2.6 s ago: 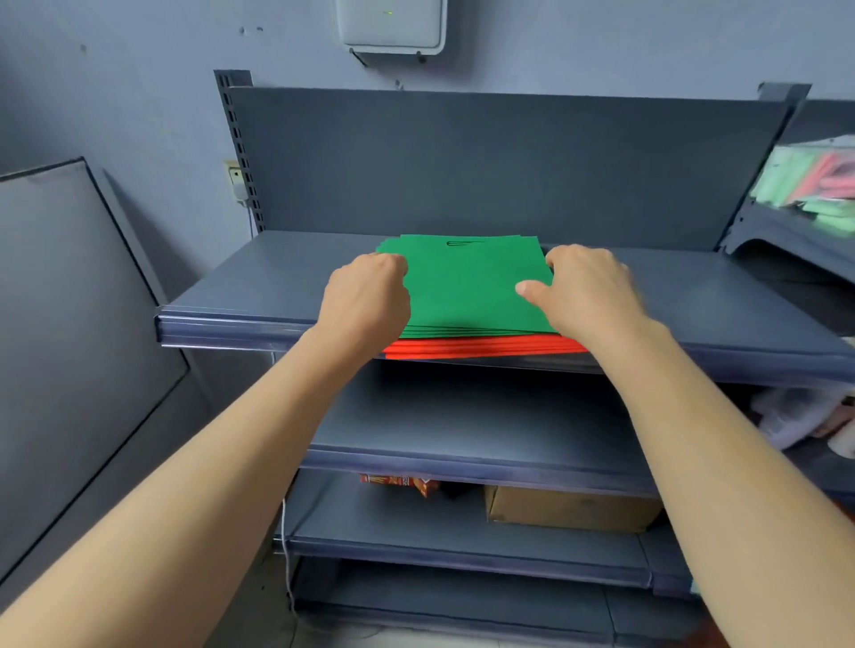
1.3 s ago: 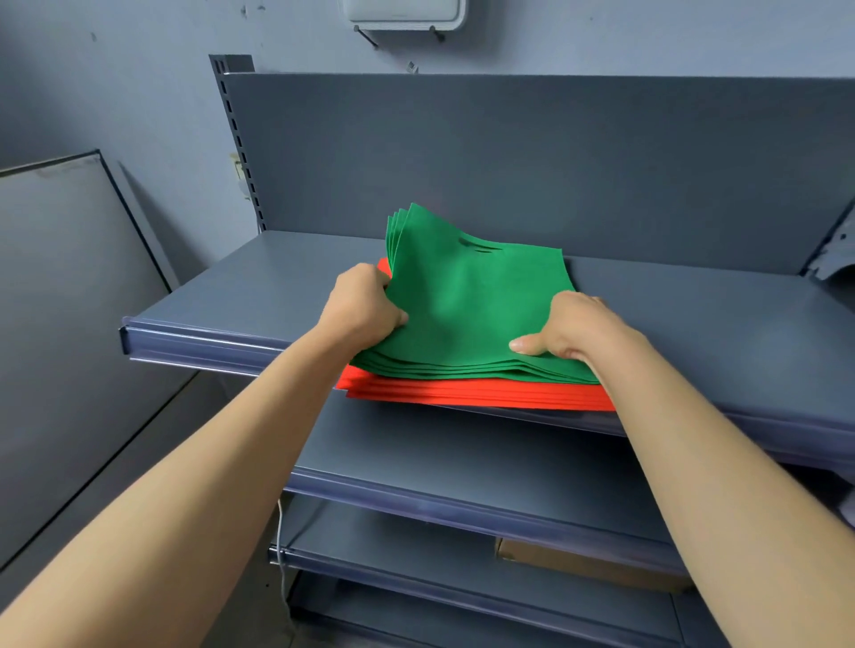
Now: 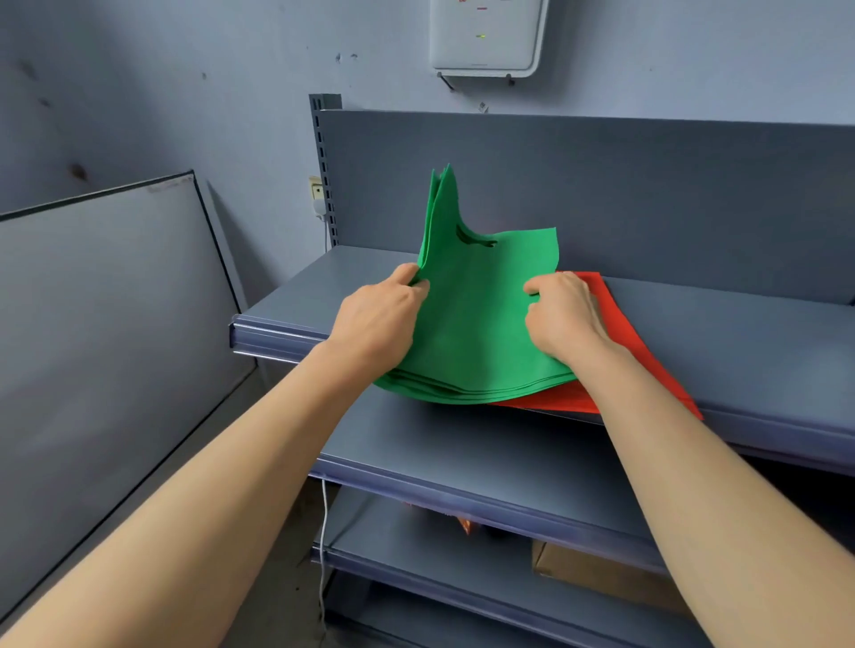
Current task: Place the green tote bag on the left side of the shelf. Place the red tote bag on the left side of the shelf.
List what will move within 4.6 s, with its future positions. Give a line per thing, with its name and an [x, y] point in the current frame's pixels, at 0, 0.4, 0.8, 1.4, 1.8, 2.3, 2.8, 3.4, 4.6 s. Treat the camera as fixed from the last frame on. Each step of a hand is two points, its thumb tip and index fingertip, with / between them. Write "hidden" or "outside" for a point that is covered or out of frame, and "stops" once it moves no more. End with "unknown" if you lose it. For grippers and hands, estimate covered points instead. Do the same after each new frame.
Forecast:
stack of green tote bags: [478, 310] [403, 302] [194, 332] outside hidden hidden hidden hidden hidden
left hand: [383, 309]/[417, 285] [291, 327]/[324, 296] [29, 395]/[83, 358] unknown
right hand: [549, 308]/[531, 292] [495, 294]/[475, 262] [327, 301]/[303, 270] outside unknown

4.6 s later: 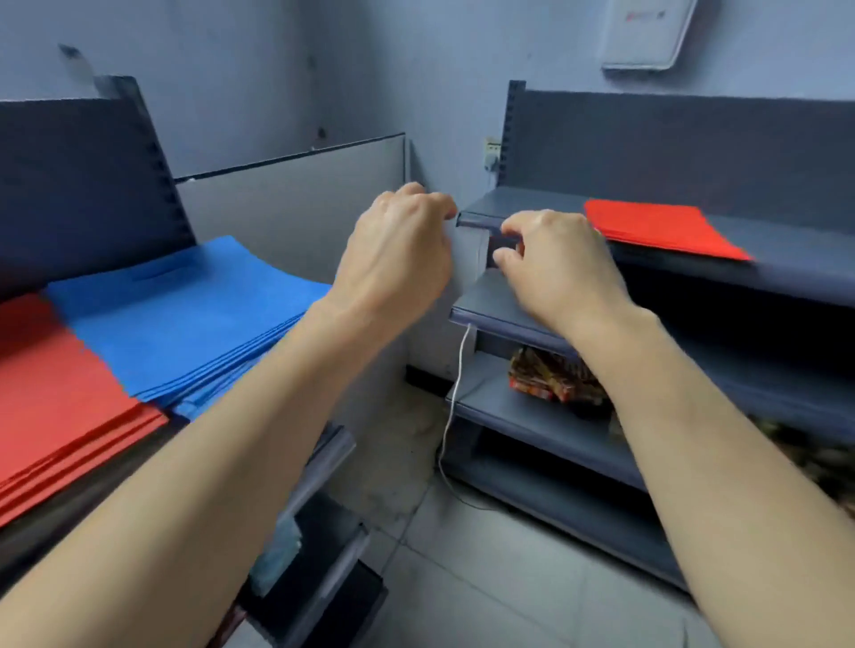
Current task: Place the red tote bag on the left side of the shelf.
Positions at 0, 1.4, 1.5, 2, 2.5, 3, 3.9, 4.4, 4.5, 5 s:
stack of red tote bags: [661, 227] [661, 227] [661, 227] [657, 235] [615, 197] [455, 185] [139, 266] outside outside outside
left hand: [434, 225]/[451, 196] [619, 199]/[621, 197] [618, 206]/[618, 203] [617, 219]/[601, 215] [574, 182]/[581, 173] [408, 186]/[407, 171] [53, 328]/outside outside outside outside
right hand: [502, 240]/[506, 232] [710, 198]/[725, 197] [705, 206]/[721, 207] [694, 230]/[717, 235] [652, 181]/[648, 174] [487, 161]/[476, 153] [194, 226]/[160, 219] [23, 309]/outside [19, 320]/outside [54, 362]/[60, 359]

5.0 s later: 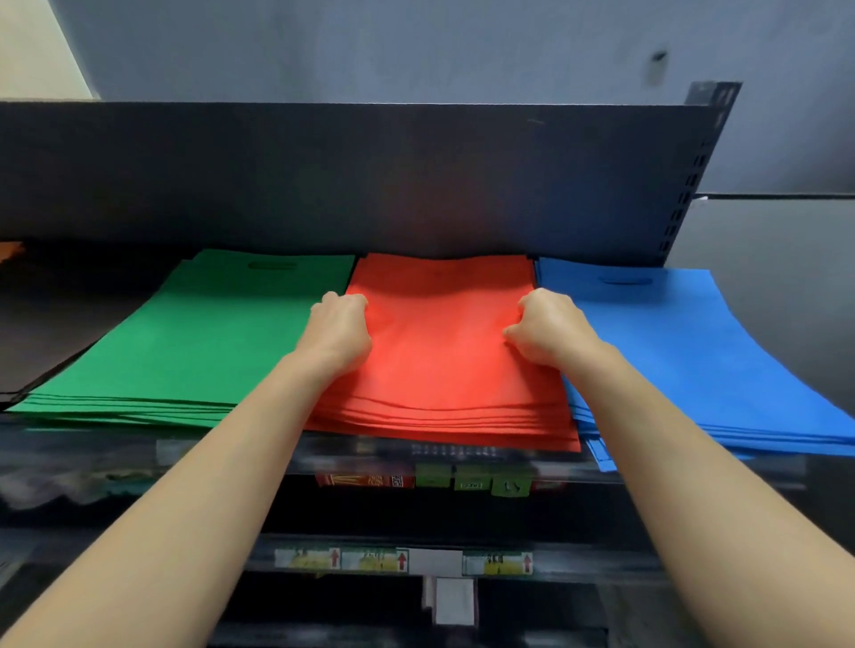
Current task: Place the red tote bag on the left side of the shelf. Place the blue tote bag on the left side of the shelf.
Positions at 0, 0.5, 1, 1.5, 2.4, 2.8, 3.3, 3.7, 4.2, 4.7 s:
stack of blue tote bags: [675, 354] [675, 354] [688, 357] [715, 362] [769, 317] [770, 184] [767, 173] [811, 158] [797, 194] [773, 207]
left hand: [343, 329]/[358, 312] [512, 293]/[510, 277] [628, 366]/[584, 358] [639, 361]/[598, 361] [662, 275]/[639, 259] [625, 223]/[583, 148] [623, 194]/[599, 126] [644, 172]/[615, 98] [631, 204]/[673, 96] [622, 236]/[656, 166]
right hand: [518, 330]/[523, 330] [658, 301]/[680, 313] [720, 348]/[744, 345] [734, 356]/[766, 350] [818, 313]/[839, 282] [782, 249]/[829, 207] [781, 198]/[819, 158] [835, 161]/outside [831, 194]/outside [810, 232]/[851, 175]

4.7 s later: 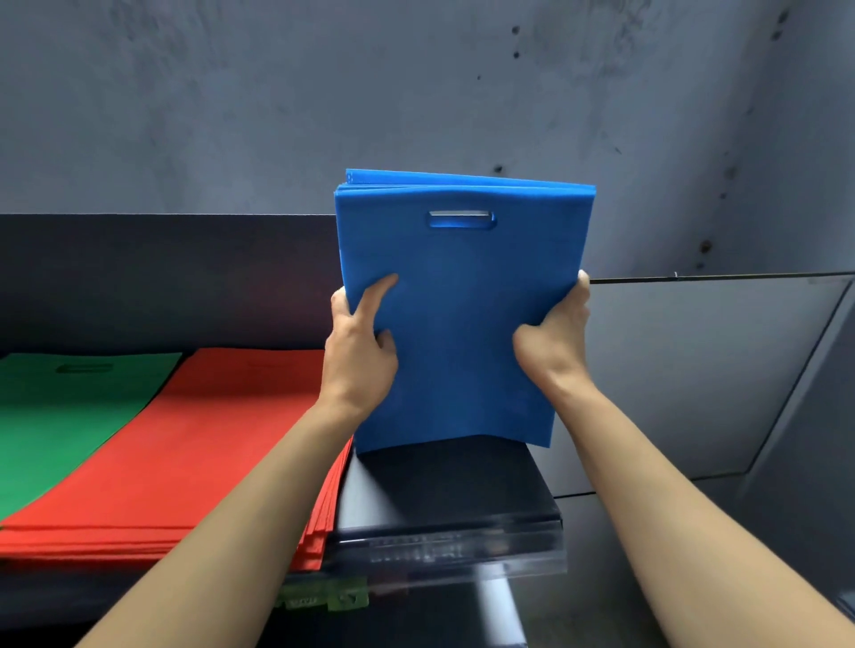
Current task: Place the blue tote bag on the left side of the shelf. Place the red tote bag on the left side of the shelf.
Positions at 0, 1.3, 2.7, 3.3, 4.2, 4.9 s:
stack of blue tote bags: [457, 310] [459, 315] [462, 314] [473, 427] [466, 428] [478, 424]
left hand: [376, 333]/[394, 272] [382, 316]/[373, 223] [383, 338]/[386, 256] [399, 403]/[398, 378] [404, 415]/[391, 406] [314, 396]/[297, 381]
right hand: [524, 324]/[558, 276] [530, 315]/[599, 234] [534, 334]/[540, 253] [540, 377]/[518, 345] [536, 404]/[529, 401] [385, 376]/[390, 365]

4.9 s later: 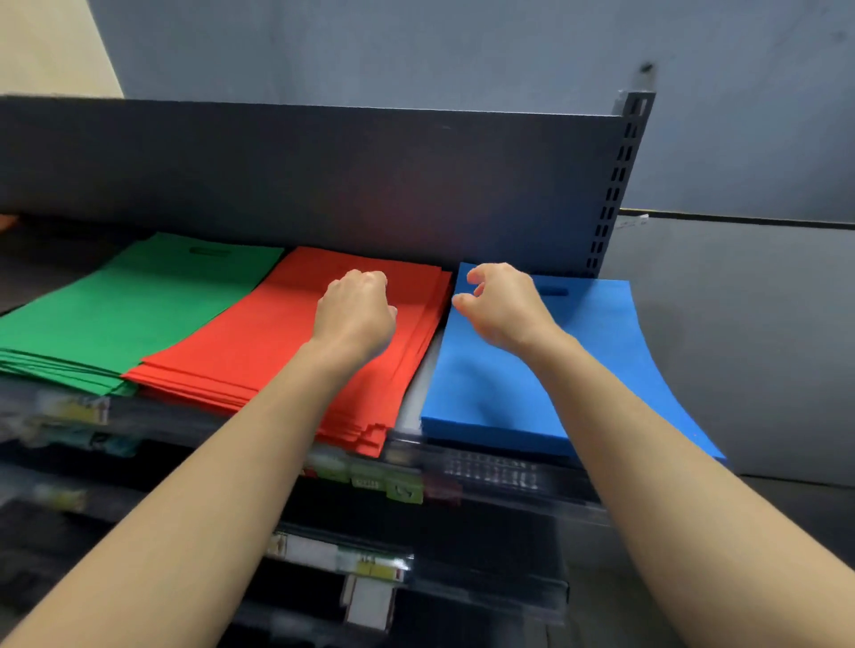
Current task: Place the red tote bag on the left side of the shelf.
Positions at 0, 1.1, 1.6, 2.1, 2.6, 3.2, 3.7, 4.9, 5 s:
stack of red tote bags: [305, 337] [302, 330] [318, 343] [315, 346] [293, 250] [264, 204] [240, 175] [267, 209] [263, 202]
left hand: [390, 302]/[376, 286] [283, 326]/[253, 313] [301, 325]/[277, 323] [295, 325]/[265, 321] [268, 226]/[224, 205] [220, 168]/[181, 127] [221, 191]/[203, 104] [226, 234]/[252, 192] [225, 232]/[255, 192]
right hand: [463, 292]/[471, 283] [360, 313]/[402, 274] [379, 328]/[409, 321] [392, 324]/[426, 307] [387, 255]/[428, 208] [372, 163]/[422, 147] [372, 184]/[403, 52] [399, 253]/[370, 159] [397, 251]/[370, 159]

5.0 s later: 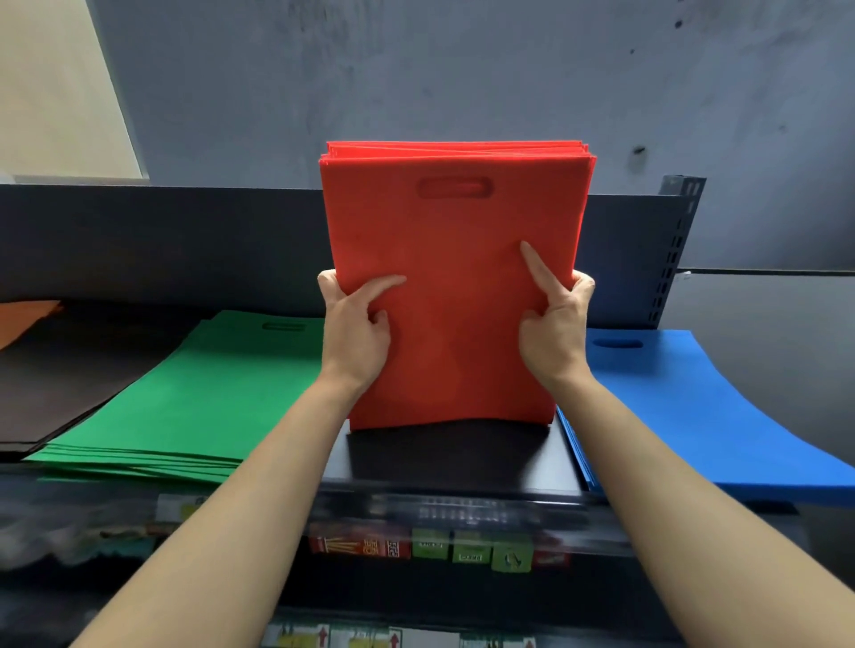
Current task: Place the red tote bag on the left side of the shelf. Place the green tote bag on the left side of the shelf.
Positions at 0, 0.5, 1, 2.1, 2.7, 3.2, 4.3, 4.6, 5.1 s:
stack of green tote bags: [200, 394] [200, 394] [200, 394] [200, 394] [200, 394] [200, 394] [200, 394] [200, 394] [174, 391]
stack of red tote bags: [454, 286] [454, 288] [457, 277] [455, 404] [455, 404] [457, 397] [478, 396] stops
left hand: [373, 312]/[406, 274] [382, 324]/[402, 275] [379, 317]/[402, 292] [387, 402]/[388, 378] [397, 407]/[383, 373] [404, 403]/[382, 370] [227, 380]/[228, 353] [170, 391]/[157, 368] [174, 403]/[143, 416]
right hand: [546, 321]/[524, 242] [541, 333]/[514, 265] [546, 337]/[506, 289] [528, 393]/[523, 386] [518, 407]/[524, 398] [530, 396]/[525, 394] [295, 371]/[323, 365] [267, 387]/[311, 376] [273, 400]/[328, 389]

